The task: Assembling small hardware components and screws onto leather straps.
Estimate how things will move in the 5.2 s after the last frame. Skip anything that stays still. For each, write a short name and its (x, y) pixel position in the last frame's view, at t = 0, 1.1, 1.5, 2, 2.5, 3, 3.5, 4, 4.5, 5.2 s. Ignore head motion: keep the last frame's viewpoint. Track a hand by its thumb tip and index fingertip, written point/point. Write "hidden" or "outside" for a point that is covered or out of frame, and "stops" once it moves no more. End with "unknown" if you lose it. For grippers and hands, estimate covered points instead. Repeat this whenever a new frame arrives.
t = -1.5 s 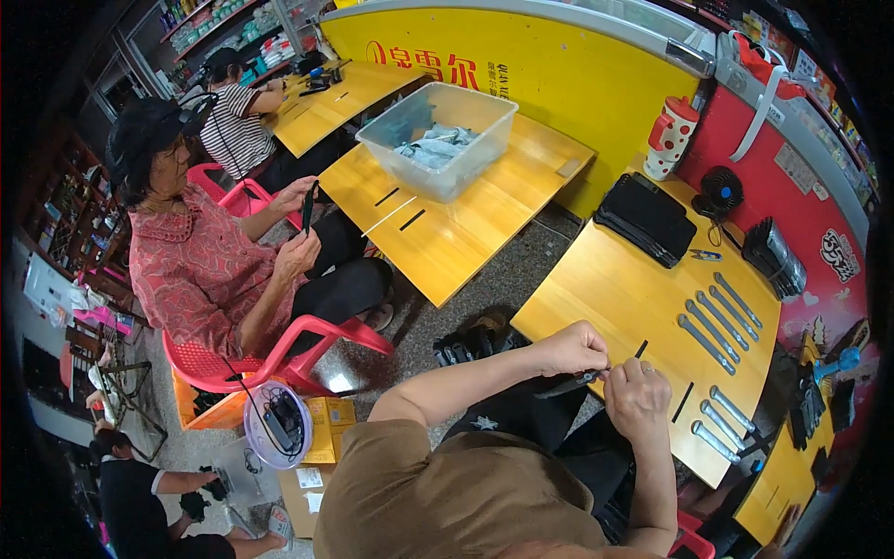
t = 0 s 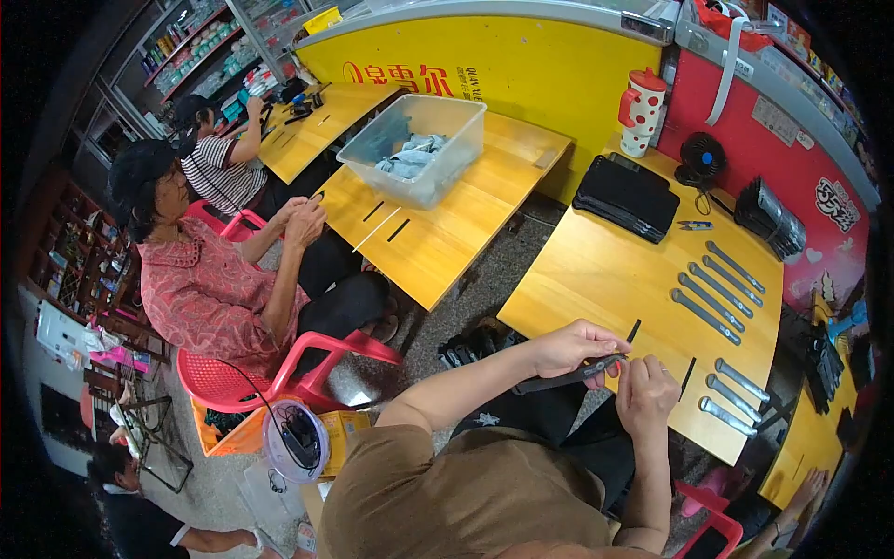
black strap with white logo: (559, 380) (571, 387) (567, 382) (577, 340) (545, 378) (587, 346) (570, 366) (600, 418) (618, 425) (656, 345)
black strap with white logo: (562, 377) (571, 387) (568, 383) (553, 325) (532, 382) (592, 345) (554, 304) (566, 241) (578, 260) (578, 260)
left hand: (614, 349)/(627, 356) (613, 358)/(613, 353) (614, 351)/(609, 352) (585, 302)/(581, 306) (592, 365)/(600, 370) (592, 348)/(595, 360) (555, 253)/(563, 265) (583, 211)/(583, 222) (623, 374)/(648, 363) (622, 327)/(623, 328)
right hand: (625, 366)/(632, 376) (619, 365)/(625, 378) (622, 364)/(632, 365) (591, 379)/(599, 383) (598, 389)/(609, 388) (584, 385)/(593, 376) (579, 409)/(588, 407) (622, 463)/(629, 466) (638, 450)/(644, 451) (695, 366)/(705, 362)

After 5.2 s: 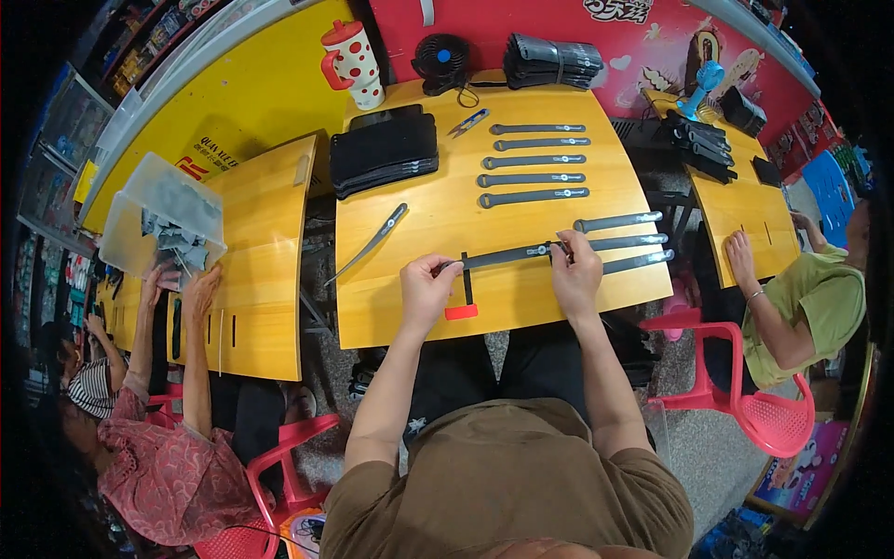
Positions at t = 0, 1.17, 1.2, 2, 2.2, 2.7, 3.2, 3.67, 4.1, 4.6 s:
black strap with white logo: (372, 245) (372, 245) (372, 245) (372, 245) (372, 245) (372, 237) (521, 322) (512, 288) (503, 265) (506, 262)
left hand: (457, 268)/(459, 267) (454, 266)/(450, 266) (455, 265)/(451, 265) (456, 259)/(455, 257) (450, 259)/(449, 259) (369, 255)/(366, 251) (494, 329)/(491, 325) (462, 299)/(466, 293) (452, 271)/(448, 259) (454, 270)/(449, 265)
right hand: (556, 246)/(562, 236) (558, 252)/(562, 243) (559, 252)/(563, 242) (564, 247)/(562, 244) (564, 243)/(565, 232) (563, 249)/(565, 239) (570, 313)/(565, 303) (572, 273)/(571, 268) (563, 258)/(567, 248) (567, 253)/(570, 250)

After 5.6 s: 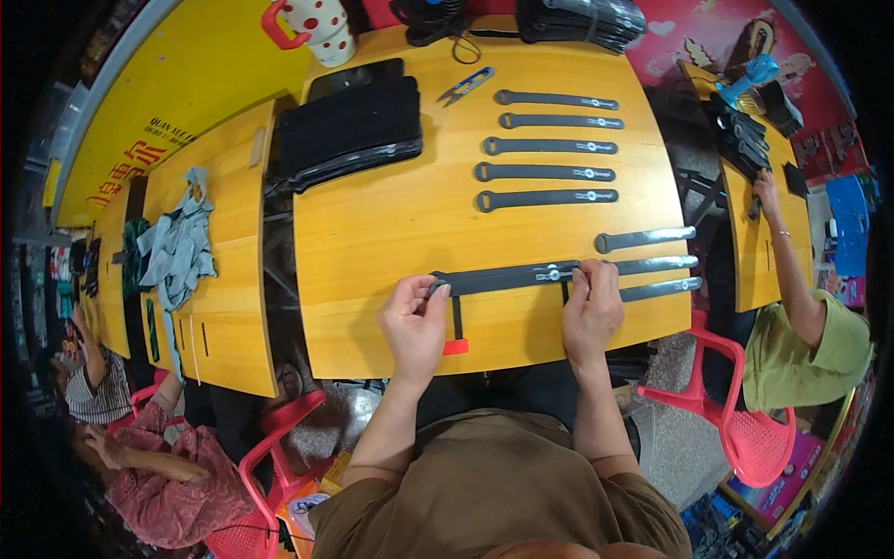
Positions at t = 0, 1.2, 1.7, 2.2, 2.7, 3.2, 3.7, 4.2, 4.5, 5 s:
black strap with white logo: (655, 289) (655, 289) (655, 289) (655, 289) (637, 262) (636, 378) (593, 388) (518, 311) (506, 283) (505, 284)
left hand: (444, 287)/(434, 281) (433, 286)/(425, 278) (434, 278)/(430, 269) (426, 270)/(423, 260) (423, 263)/(420, 253) (569, 418)/(580, 386) (524, 391)/(531, 376) (456, 328)/(453, 314) (437, 289)/(426, 276) (435, 289)/(425, 278)
right hand: (582, 273)/(584, 267) (577, 272)/(578, 269) (594, 268)/(591, 269) (599, 312)/(606, 304) (687, 262)/(689, 262) (683, 393)/(695, 392) (660, 385)/(667, 381) (597, 300)/(600, 298) (578, 274)/(582, 272) (579, 276)/(582, 272)

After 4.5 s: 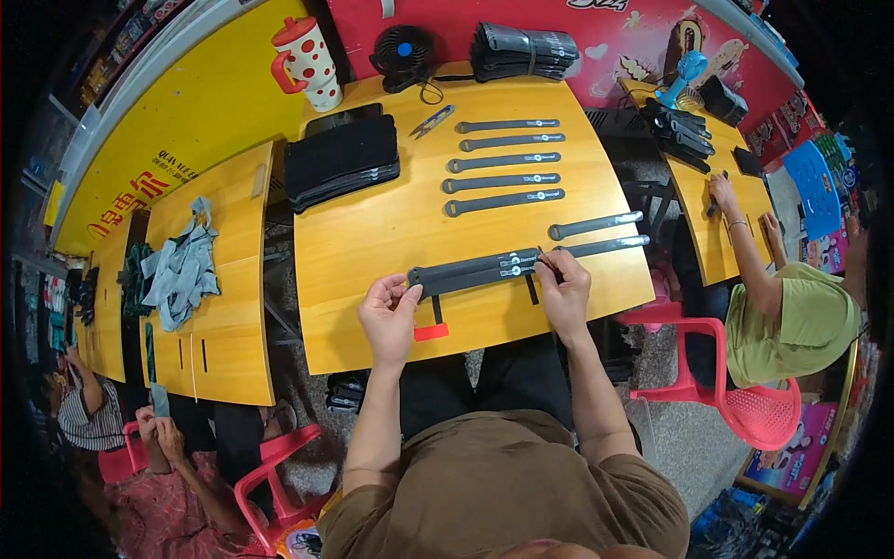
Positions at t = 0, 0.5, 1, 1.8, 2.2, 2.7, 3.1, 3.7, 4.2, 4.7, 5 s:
black strap with white logo: (603, 246) (603, 246) (603, 246) (603, 246) (603, 246) (603, 246) (603, 246) (590, 238) (614, 356) (495, 310) (479, 283)
left hand: (418, 288)/(408, 277) (417, 290)/(407, 280) (416, 292)/(406, 283) (416, 295)/(406, 282) (417, 294)/(406, 284) (415, 292)/(404, 281) (410, 283)/(402, 277) (404, 272)/(400, 268) (563, 370)/(570, 340) (437, 327)/(438, 322) (419, 298)/(415, 289)
right hand: (540, 264)/(543, 262) (541, 266)/(543, 262) (540, 266)/(543, 262) (542, 263)/(544, 261) (543, 264)/(545, 261) (544, 264)/(547, 260) (556, 261)/(555, 259) (641, 235)/(642, 235) (672, 354)/(678, 341) (562, 295)/(566, 295) (545, 270)/(545, 264)

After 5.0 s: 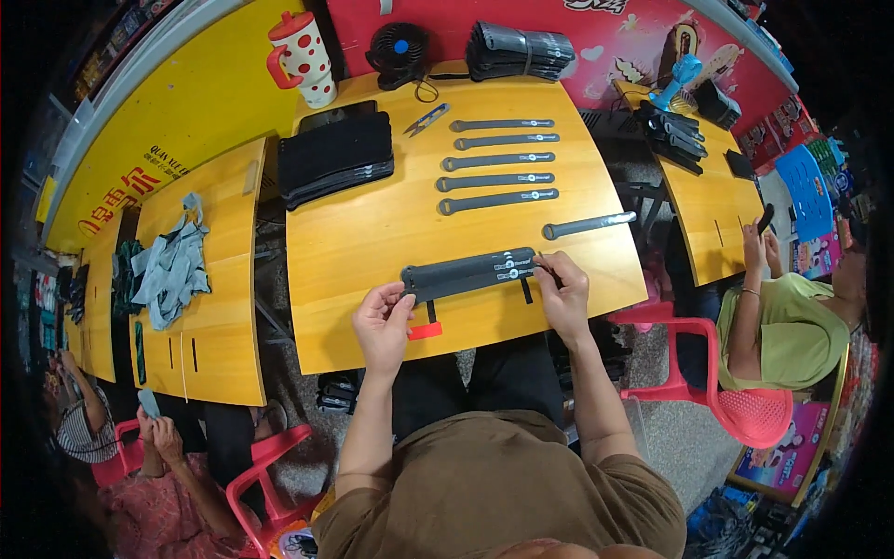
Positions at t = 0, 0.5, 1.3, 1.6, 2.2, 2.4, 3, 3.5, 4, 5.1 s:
black strap with white logo: (590, 224) (590, 224) (590, 224) (590, 224) (590, 224) (590, 224) (590, 224) (584, 216) (633, 344) (531, 343)
left hand: (412, 297)/(407, 288) (410, 296)/(400, 286) (410, 294)/(399, 286) (414, 295)/(404, 286) (418, 294)/(400, 283) (415, 295)/(400, 284) (401, 286)/(395, 280) (402, 279)/(397, 273) (543, 367)/(535, 323) (480, 358)/(483, 356)
right hand: (539, 269)/(538, 263) (537, 270)/(537, 265) (534, 269)/(537, 263) (538, 267)/(541, 263) (539, 268)/(541, 264) (539, 266)/(541, 261) (586, 253)/(589, 249) (619, 202)/(623, 214) (665, 327)/(675, 329) (594, 314)/(597, 321)

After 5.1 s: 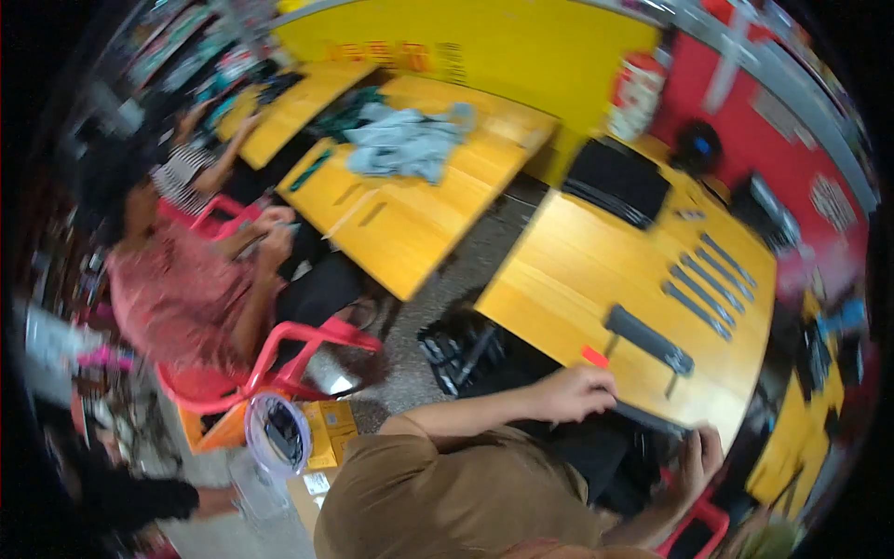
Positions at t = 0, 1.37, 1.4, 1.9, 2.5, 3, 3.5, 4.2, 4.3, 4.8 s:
black strap with white logo: (647, 418) (637, 348) stops
left hand: (608, 402)/(608, 403) (585, 327)/(585, 310) (585, 328)/(585, 311) (588, 329)/(586, 309) (584, 328)/(583, 308) (583, 329)/(583, 309) (582, 325)/(581, 305) (581, 319)/(582, 304) (581, 316)/(581, 303) (590, 313)/(590, 302)
right hand: (693, 430)/(690, 437) (673, 376)/(679, 374) (673, 376)/(679, 374) (673, 376)/(679, 374) (674, 377)/(680, 377) (676, 378)/(681, 378) (676, 377)/(681, 374) (678, 378)/(684, 373) (679, 376)/(685, 372) (688, 311)/(689, 304)

